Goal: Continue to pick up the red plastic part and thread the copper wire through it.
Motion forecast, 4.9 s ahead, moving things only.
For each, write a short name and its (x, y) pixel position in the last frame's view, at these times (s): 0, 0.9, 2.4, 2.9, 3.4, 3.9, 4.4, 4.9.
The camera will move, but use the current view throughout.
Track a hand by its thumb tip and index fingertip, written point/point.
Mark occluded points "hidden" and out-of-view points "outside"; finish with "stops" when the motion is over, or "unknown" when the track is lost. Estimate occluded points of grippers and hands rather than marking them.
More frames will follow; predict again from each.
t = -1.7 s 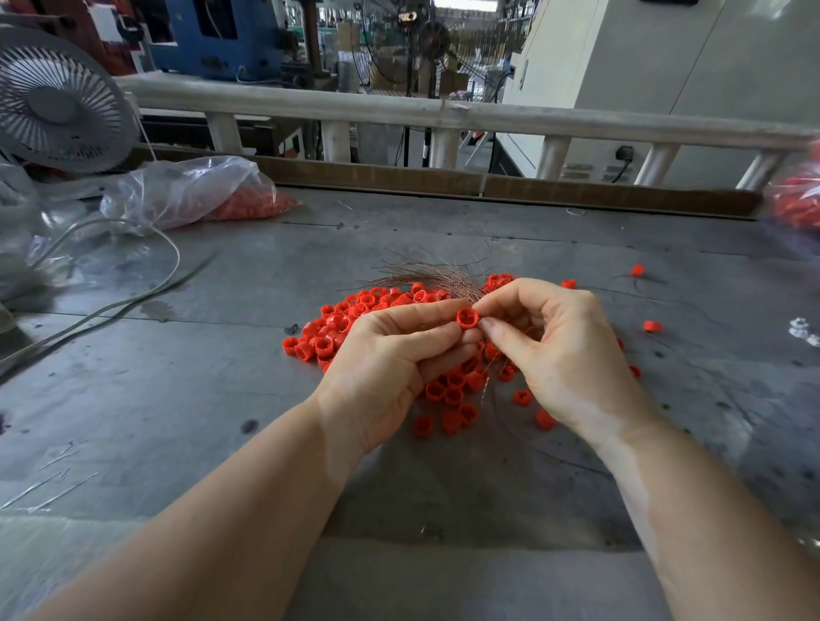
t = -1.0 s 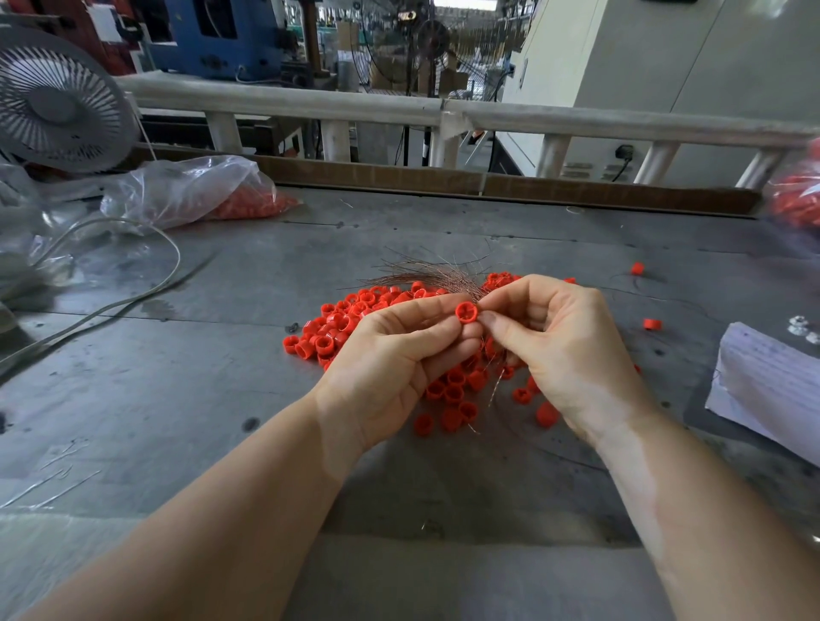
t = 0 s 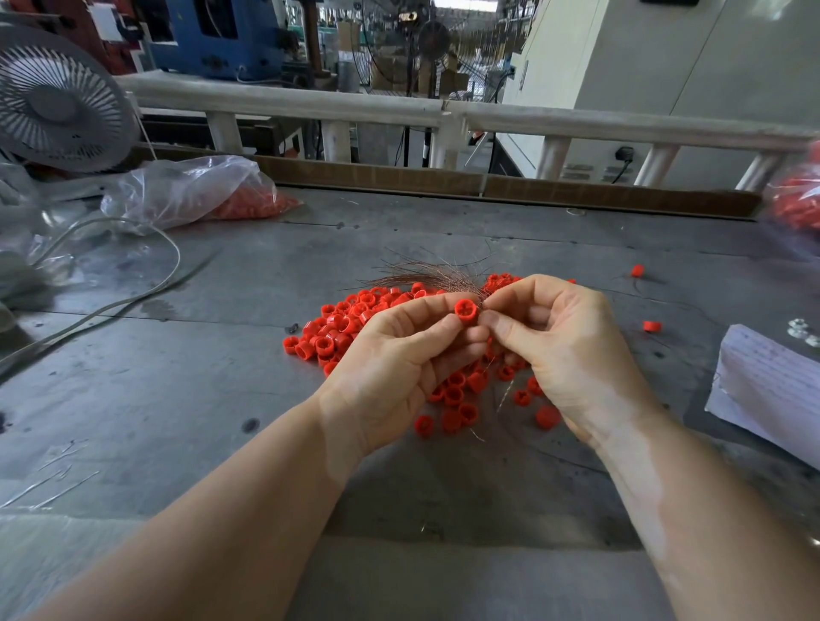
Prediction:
twisted copper wire strand: (507, 391) (530, 413) (523, 420) (518, 425) (513, 434) (510, 430) stops
left hand: (460, 318)/(481, 301) (457, 312)/(478, 302) (456, 321)/(471, 315) (455, 321)/(467, 312) (458, 320)/(475, 310) stops
right hand: (473, 312)/(482, 310) (468, 320)/(475, 312) (525, 315)/(515, 314) (487, 365)/(493, 367) (485, 366)/(479, 365) (486, 367)/(481, 359) (496, 354)/(490, 344) (498, 347)/(491, 338)

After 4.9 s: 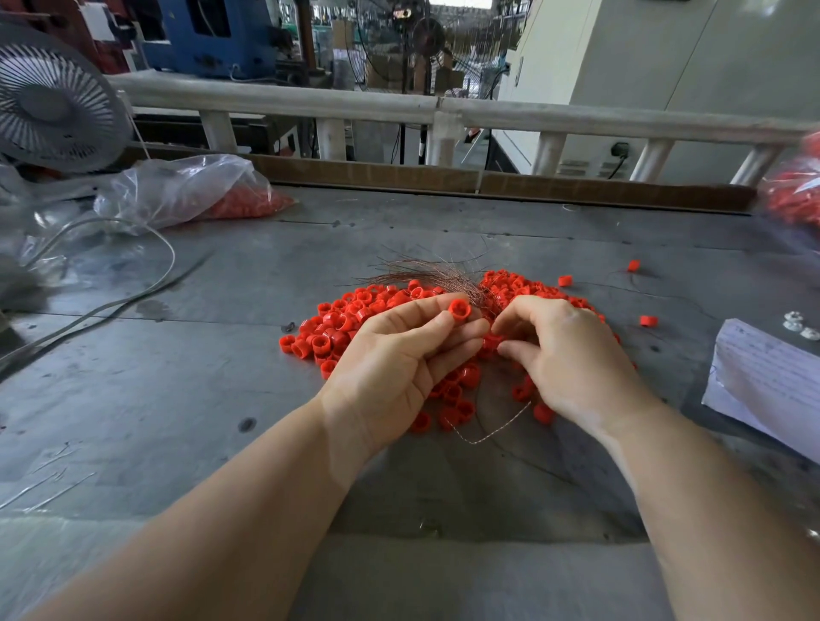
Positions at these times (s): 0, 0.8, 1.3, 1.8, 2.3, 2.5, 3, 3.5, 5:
small red plastic insert: hidden (501, 302) (500, 294) (496, 294) (499, 290) (498, 290) (484, 305) (485, 300) (474, 302)
right hand: (496, 344)/(489, 335) (506, 309)/(503, 294) (510, 303)/(500, 290) (506, 298)/(496, 298) (508, 297)/(496, 294) (509, 296)/(499, 295) (480, 306)/(481, 312) (478, 300)/(483, 307) (472, 308)/(475, 307)

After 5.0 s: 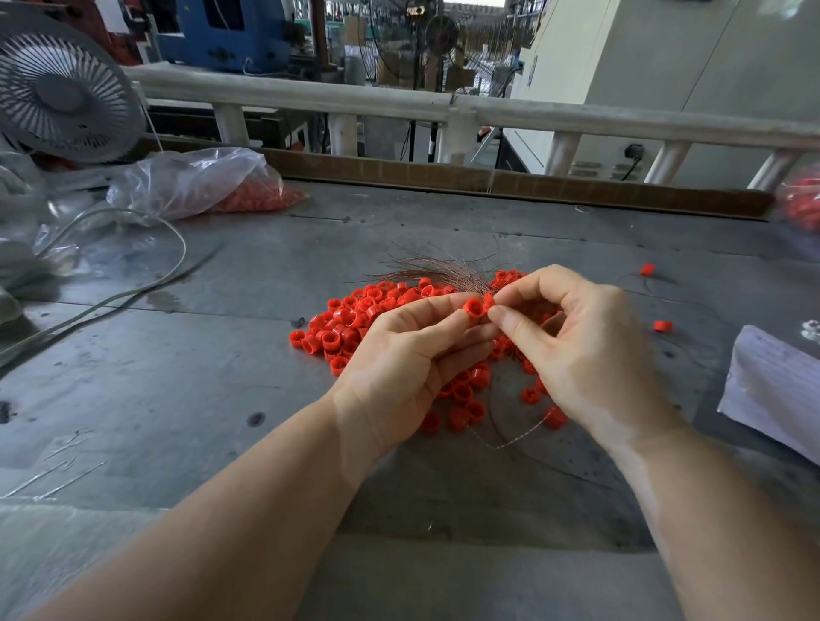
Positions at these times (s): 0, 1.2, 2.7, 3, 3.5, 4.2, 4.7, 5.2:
right hand: (485, 308)/(489, 307) (490, 317)/(494, 325) (494, 309)/(495, 316) (495, 312)/(496, 317) (490, 313)/(491, 320) (486, 316)/(486, 318) stops

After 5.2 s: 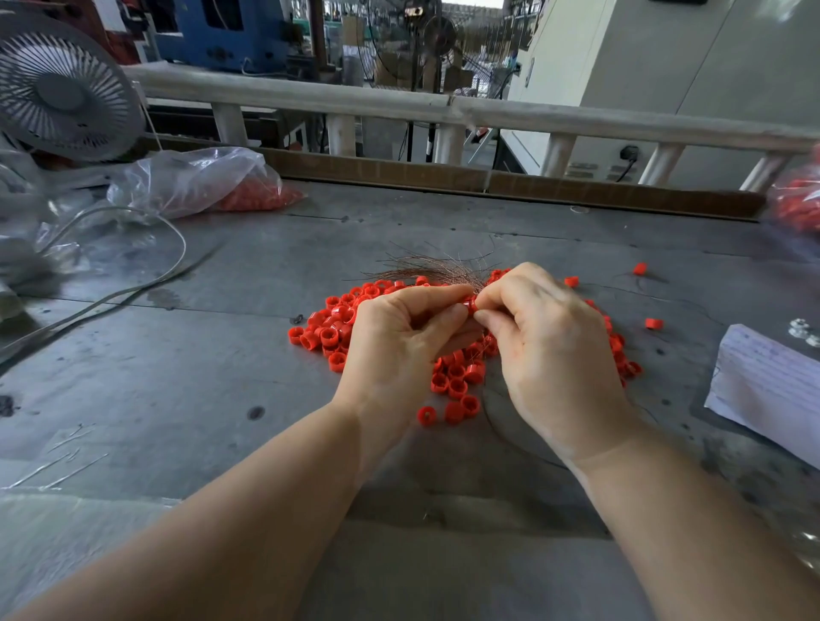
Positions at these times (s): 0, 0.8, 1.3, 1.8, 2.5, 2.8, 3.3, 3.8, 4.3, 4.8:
right hand: (482, 309)/(484, 311) (478, 301)/(475, 303) (481, 301)/(480, 305) (481, 302)/(480, 307) (480, 300)/(477, 301) (477, 305)/(466, 306) (478, 304)/(470, 302) (481, 299)/(472, 298) (477, 300)/(472, 300) (481, 291)/(478, 292)

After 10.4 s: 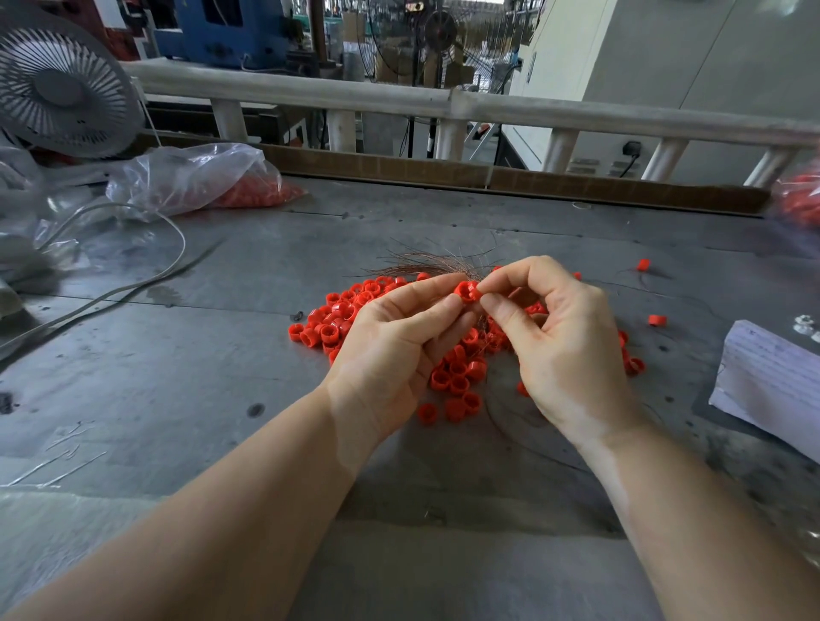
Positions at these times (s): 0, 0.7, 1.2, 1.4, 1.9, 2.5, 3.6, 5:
right hand: (477, 292)/(474, 292) (485, 291)/(481, 293) (487, 294)/(486, 297) (486, 292)/(484, 297) (484, 295)/(481, 295) (480, 294)/(475, 301) (504, 306)/(499, 308) (479, 304)/(483, 287)

